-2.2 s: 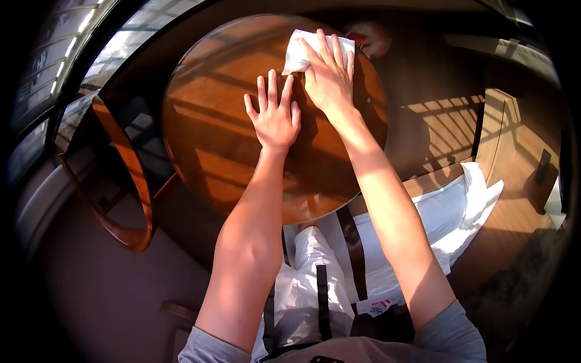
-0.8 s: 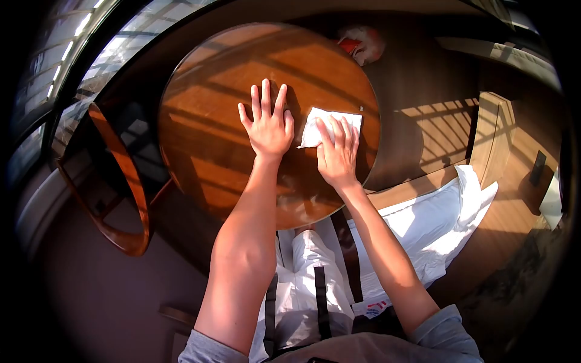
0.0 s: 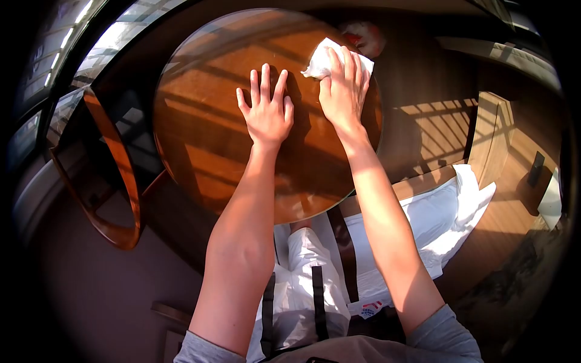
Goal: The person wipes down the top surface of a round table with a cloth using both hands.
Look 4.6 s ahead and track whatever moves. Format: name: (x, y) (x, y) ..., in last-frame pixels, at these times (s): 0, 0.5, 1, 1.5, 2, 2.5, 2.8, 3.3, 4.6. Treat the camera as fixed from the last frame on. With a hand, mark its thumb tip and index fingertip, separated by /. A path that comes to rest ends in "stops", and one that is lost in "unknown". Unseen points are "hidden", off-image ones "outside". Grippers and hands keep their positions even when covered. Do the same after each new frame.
white folded cloth: (338, 62) (322, 93) (327, 88) (329, 100) (349, 74) (321, 51) (320, 117) (306, 103) (321, 138)
right hand: (327, 77)/(329, 50) (313, 108)/(305, 83) (346, 139)/(364, 118) (348, 141)/(363, 122) (350, 142)/(364, 123) (350, 141)/(361, 123) (350, 140)/(362, 123) (348, 141)/(361, 123) (327, 150)/(332, 133)

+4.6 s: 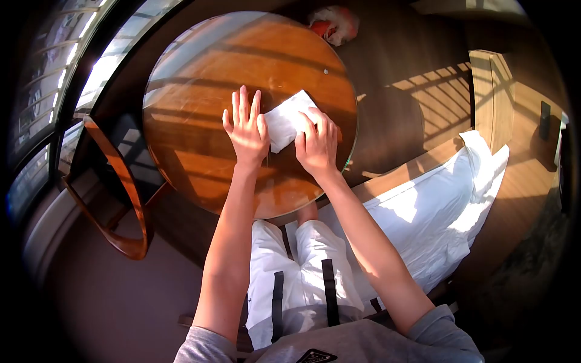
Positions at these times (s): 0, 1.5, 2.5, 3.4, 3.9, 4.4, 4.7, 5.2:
white folded cloth: (291, 121) (294, 37) (302, 111) (332, 125) (316, 99) (337, 91) (340, 128) (317, 144)
left hand: (260, 114)/(257, 92) (258, 112)/(253, 89) (261, 113)/(259, 89) (261, 111)/(260, 88) (273, 125)/(275, 101) stops
right hand: (301, 131)/(301, 113) (292, 55)/(286, 31) (305, 130)/(292, 105) (325, 131)/(344, 109) (313, 108)/(310, 84) (329, 97)/(343, 75) (332, 133)/(353, 116) (315, 158)/(331, 138)

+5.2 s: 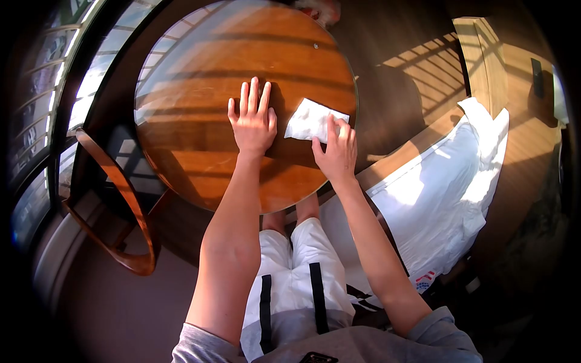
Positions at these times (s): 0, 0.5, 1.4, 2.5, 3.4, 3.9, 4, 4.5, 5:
white folded cloth: (316, 123) (337, 92) (330, 93) (305, 156) (297, 91) (286, 122) (294, 113) (306, 128) (313, 130)
right hand: (317, 138)/(330, 114) (329, 107)/(322, 87) (321, 100)/(315, 81) (302, 171)/(293, 152) (296, 100)/(289, 78) (293, 134)/(273, 126) (293, 126)/(280, 110) (312, 139)/(297, 125) (319, 141)/(303, 128)

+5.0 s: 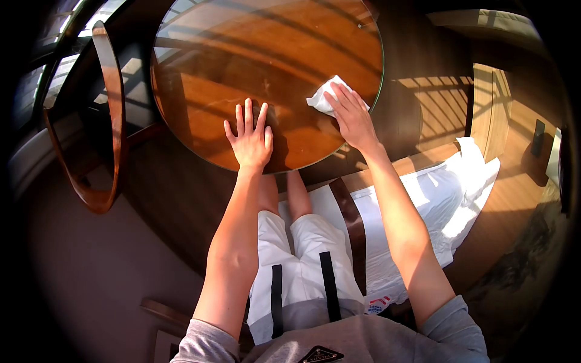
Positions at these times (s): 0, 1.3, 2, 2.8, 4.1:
white folded cloth: (335, 97) (337, 114) (294, 141) (273, 96) (214, 93)
left hand: (265, 126)/(263, 104) (265, 126)/(262, 103) (228, 137)/(229, 114) (209, 129)/(207, 106) (211, 131)/(207, 109)
right hand: (337, 110)/(327, 92) (331, 124)/(332, 102) (279, 150)/(292, 131) (264, 105)/(268, 82) (210, 110)/(201, 92)

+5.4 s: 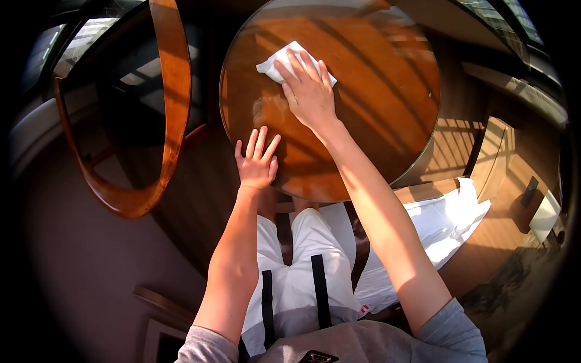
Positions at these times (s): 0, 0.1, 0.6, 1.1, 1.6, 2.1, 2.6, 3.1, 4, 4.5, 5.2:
white folded cloth: (294, 66) (294, 80) (319, 37) (303, 10) (283, 11) (331, 53) (280, 59) (268, 44) (246, 75) (250, 106) (263, 125)
left hand: (273, 157)/(278, 135) (273, 156)/(278, 135) (279, 130)/(276, 104) (280, 131)/(278, 105) unknown
right hand: (286, 84)/(278, 64) (287, 100)/(276, 81) (309, 45)/(309, 22) (293, 16)/outside (280, 19)/(268, 3) (333, 66)/(319, 47) (285, 73)/(264, 57) (270, 61)/(250, 45) (249, 87)/(226, 81) (256, 114)/(233, 112) (313, 131)/(315, 108)

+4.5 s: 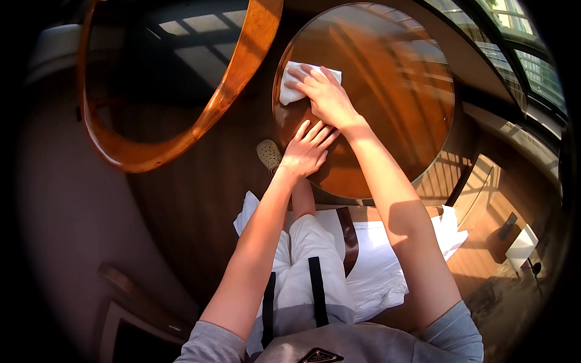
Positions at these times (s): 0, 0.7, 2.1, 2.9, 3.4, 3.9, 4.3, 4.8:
white folded cloth: (309, 83) (313, 105) (339, 117) (371, 83) (366, 103) (392, 65) (355, 130) (380, 97)
left hand: (326, 153)/(334, 133) (318, 122)/(327, 100) (344, 131)/(354, 115) (375, 96)/(389, 83) (339, 94)/(342, 72) (332, 93)/(335, 69) stops
right hand: (312, 93)/(289, 85) (353, 124)/(361, 104) (353, 136)/(364, 117) (350, 136)/(363, 117) (355, 132)/(366, 114) (379, 68)/(382, 50) (339, 141)/(342, 122) (364, 99)/(373, 83)

